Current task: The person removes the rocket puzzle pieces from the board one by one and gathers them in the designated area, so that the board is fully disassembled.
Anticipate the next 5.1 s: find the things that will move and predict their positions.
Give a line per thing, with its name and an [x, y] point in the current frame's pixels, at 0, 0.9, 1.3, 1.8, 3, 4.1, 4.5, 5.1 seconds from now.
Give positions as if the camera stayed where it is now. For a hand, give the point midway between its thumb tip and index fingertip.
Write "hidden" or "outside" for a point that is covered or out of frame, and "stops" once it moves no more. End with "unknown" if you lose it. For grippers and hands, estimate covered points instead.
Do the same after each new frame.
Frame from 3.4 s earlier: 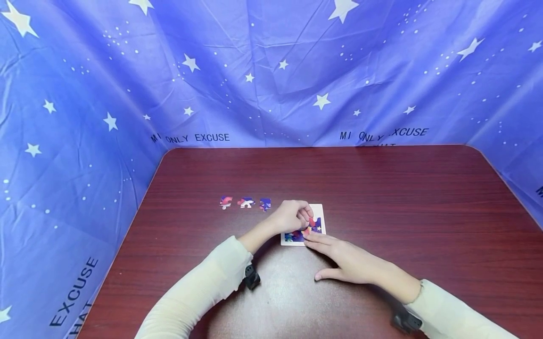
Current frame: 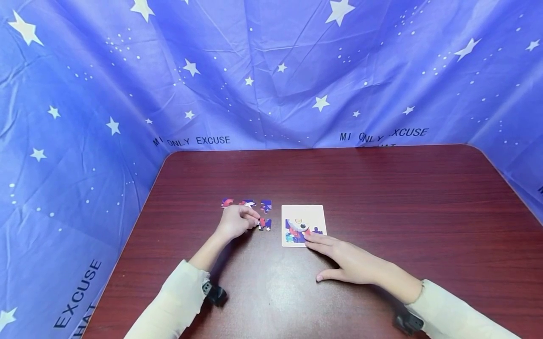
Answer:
white rocket window puzzle piece: [302, 226] [302, 226] [302, 226] [302, 226] [303, 224] [293, 222] [280, 222] [258, 219]
left hand: [260, 223] [260, 220] [282, 214] [305, 220] [305, 220] [294, 219] [280, 219] [258, 217]

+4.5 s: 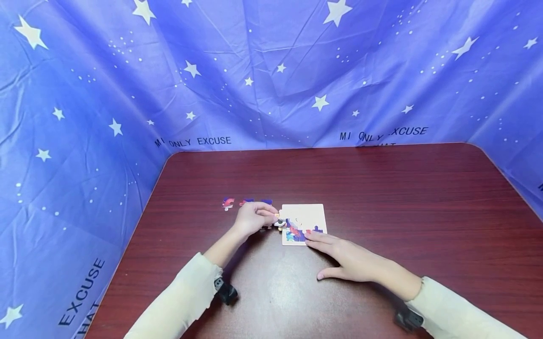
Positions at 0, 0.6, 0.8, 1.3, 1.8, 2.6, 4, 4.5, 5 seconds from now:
white rocket window puzzle piece: [280, 220] [259, 218] [252, 219] [248, 219] [247, 222] hidden [247, 222] stops
left hand: [280, 218] [258, 216] [251, 217] [246, 218] [245, 219] [278, 213] [291, 226] stops

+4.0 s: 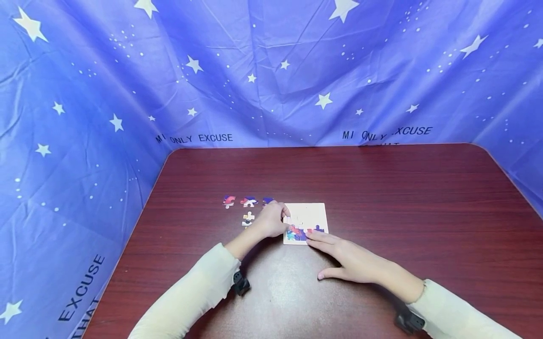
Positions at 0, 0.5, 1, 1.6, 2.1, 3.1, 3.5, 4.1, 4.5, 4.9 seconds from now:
purple and white puzzle piece: [293, 221] [294, 221] [294, 222] [296, 222] [288, 218] [252, 215] [239, 217] [227, 218] stops
left hand: [292, 225] [293, 224] [295, 227] [298, 228] [288, 221] [250, 214] [236, 216] [224, 220] stops

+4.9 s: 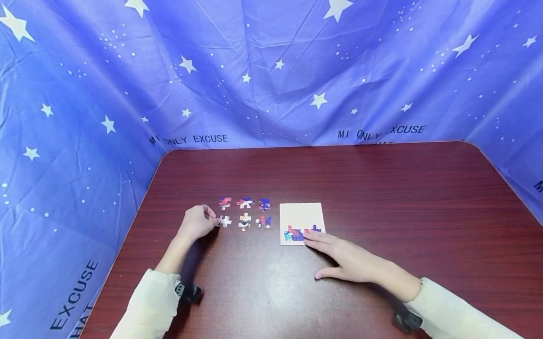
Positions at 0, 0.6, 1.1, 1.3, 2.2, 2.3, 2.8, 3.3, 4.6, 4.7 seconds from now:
left hand: [218, 222] [215, 219] [242, 210] [268, 211] [309, 228] [309, 228] [313, 232] [315, 230] stops
right hand: [314, 260] [310, 257] [313, 262] [316, 264] [324, 240] [325, 232] [322, 227] stops

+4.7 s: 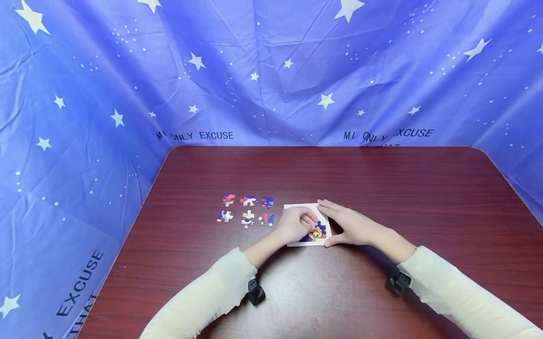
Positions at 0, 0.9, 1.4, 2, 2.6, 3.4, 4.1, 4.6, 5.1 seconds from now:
purple and yellow flame puzzle piece: [318, 231] [284, 232] [268, 239] [267, 238] [266, 239] hidden hidden hidden hidden
left hand: [318, 227] [284, 227] [267, 235] [266, 235] [265, 236] [296, 229] [308, 238] stops

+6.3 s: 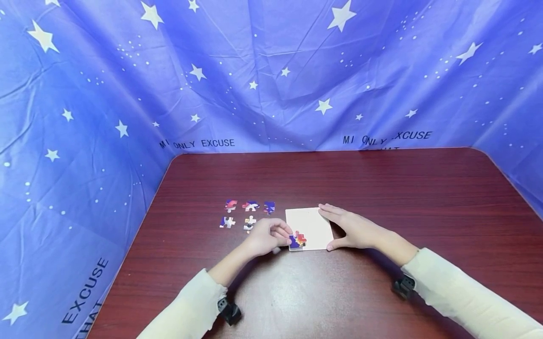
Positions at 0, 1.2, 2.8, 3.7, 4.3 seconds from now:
purple and orange puzzle piece: [297, 240] [244, 242] stops
left hand: [295, 241] [243, 239] [245, 240] [278, 234] [300, 238]

